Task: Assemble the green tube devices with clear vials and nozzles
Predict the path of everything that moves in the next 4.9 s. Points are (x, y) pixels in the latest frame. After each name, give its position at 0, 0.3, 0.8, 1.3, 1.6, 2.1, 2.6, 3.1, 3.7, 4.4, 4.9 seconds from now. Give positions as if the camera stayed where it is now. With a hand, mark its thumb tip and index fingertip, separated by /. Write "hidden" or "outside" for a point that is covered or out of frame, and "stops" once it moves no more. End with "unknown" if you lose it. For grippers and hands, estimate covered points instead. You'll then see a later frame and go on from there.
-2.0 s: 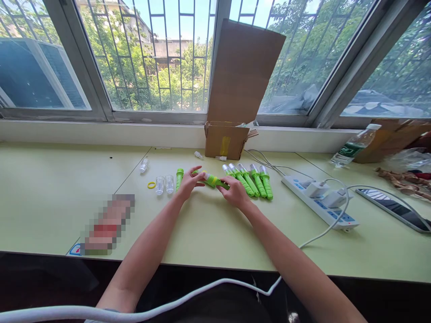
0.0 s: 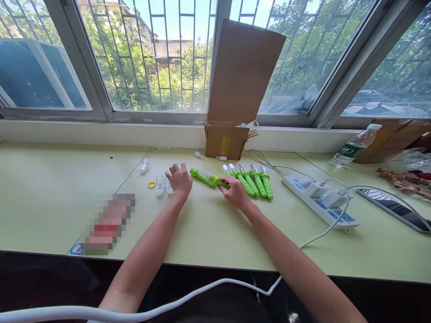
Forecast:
clear plastic vial: (169, 188) (167, 184) (180, 182) (196, 179) (206, 177) (206, 177) (205, 177) (204, 178) (202, 174) stops
left hand: (186, 174)/(185, 167) (178, 179)/(179, 174) (181, 170)/(184, 162) (196, 174)/(199, 163) (200, 178)/(210, 167) (208, 185)/(225, 177) (200, 169)/(197, 167) (205, 172)/(201, 174) (206, 172)/(200, 171) (206, 174)/(198, 169) (203, 172)/(194, 167)

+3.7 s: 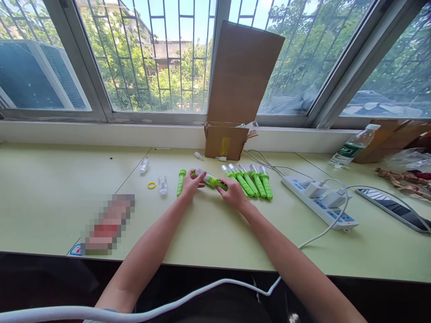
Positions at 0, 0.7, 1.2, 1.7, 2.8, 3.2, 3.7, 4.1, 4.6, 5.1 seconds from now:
right hand: (217, 188)/(215, 182) (217, 188)/(217, 182) (217, 189)/(217, 184) (219, 189)/(219, 183) (217, 189)/(218, 182) (219, 186)/(220, 183) (217, 187)/(217, 182) (218, 186)/(219, 181) (215, 187)/(216, 185) (215, 185)/(218, 194)

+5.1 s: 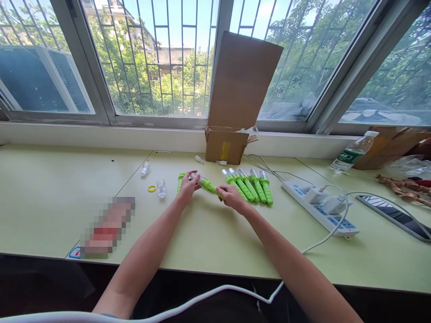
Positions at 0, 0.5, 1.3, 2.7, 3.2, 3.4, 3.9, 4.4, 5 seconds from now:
right hand: (216, 189)/(218, 198) (217, 190)/(216, 184) (211, 192)/(208, 188) (214, 191)/(212, 186) (210, 190)/(209, 196) (213, 188)/(211, 195) (213, 189)/(212, 185) (212, 191)/(212, 183) (214, 188)/(211, 192)

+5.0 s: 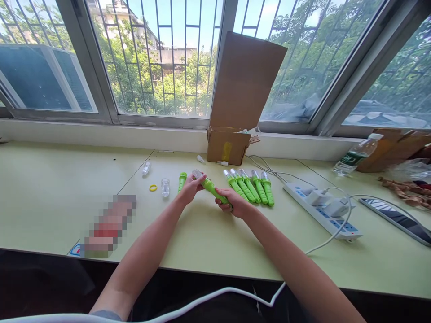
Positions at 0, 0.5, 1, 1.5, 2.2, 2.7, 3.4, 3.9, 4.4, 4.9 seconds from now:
green tube handle: (215, 191) (214, 186) (211, 185) (209, 185) (215, 191) (211, 183) (208, 184) (213, 185) (223, 182) (223, 183)
clear plastic vial: (198, 175) (198, 176) (197, 175) (197, 174) (198, 174) (196, 173) (196, 175) (199, 174) (215, 172) (216, 173)
left hand: (207, 175)/(204, 175) (208, 175)/(206, 177) (206, 174)/(204, 177) (206, 175)/(205, 178) (207, 176)/(206, 179) (204, 171)/(204, 175) (202, 171)/(201, 177) (205, 174)/(203, 179) (211, 189)/(212, 188) (211, 190)/(212, 190)
right hand: (215, 189)/(212, 193) (215, 189)/(215, 184) (214, 190)/(214, 182) (212, 188)/(209, 186) (214, 188)/(210, 192) (214, 189)/(215, 182) (211, 190)/(210, 184) (215, 190)/(214, 182) (227, 190)/(225, 178) (230, 193)/(224, 183)

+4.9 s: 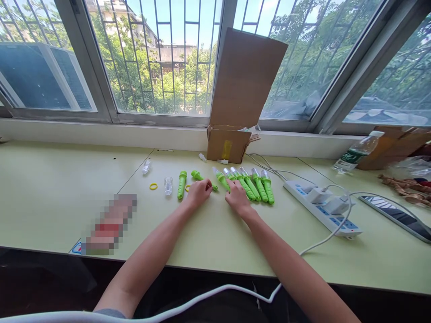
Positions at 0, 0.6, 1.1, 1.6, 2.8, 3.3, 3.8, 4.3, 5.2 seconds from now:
green tube handle: (201, 179) (201, 179) (201, 179) (201, 179) (205, 184) (204, 179) (209, 182) (214, 184) (216, 187)
left hand: (212, 189)/(213, 188) (212, 186)/(213, 187) (214, 194)/(212, 195) (213, 190)/(210, 192) (202, 189)/(206, 188) (208, 193)/(216, 193) (206, 190)/(209, 182) (210, 192)/(217, 185) (209, 189)/(215, 185)
right hand: (230, 191)/(225, 181) (225, 188)/(221, 183) (219, 198)/(214, 200) (219, 195)/(214, 196) (217, 194)/(213, 188) (218, 192)/(216, 191) (218, 192)/(218, 193) (215, 192)/(216, 183) (216, 194)/(218, 183)

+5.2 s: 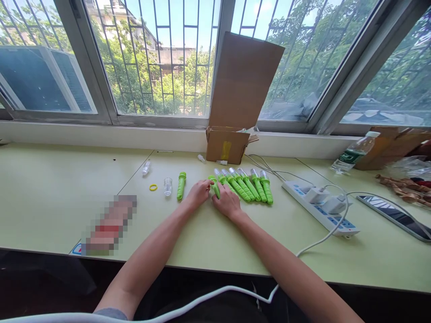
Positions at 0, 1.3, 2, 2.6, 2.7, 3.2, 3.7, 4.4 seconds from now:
left hand: (208, 189)/(214, 186) (201, 178)/(199, 177) (205, 178)/(200, 177) (196, 175)/(192, 176) (195, 175)/(192, 175) (197, 174)/(197, 174) (203, 176)/(203, 175) (202, 177)/(203, 175)

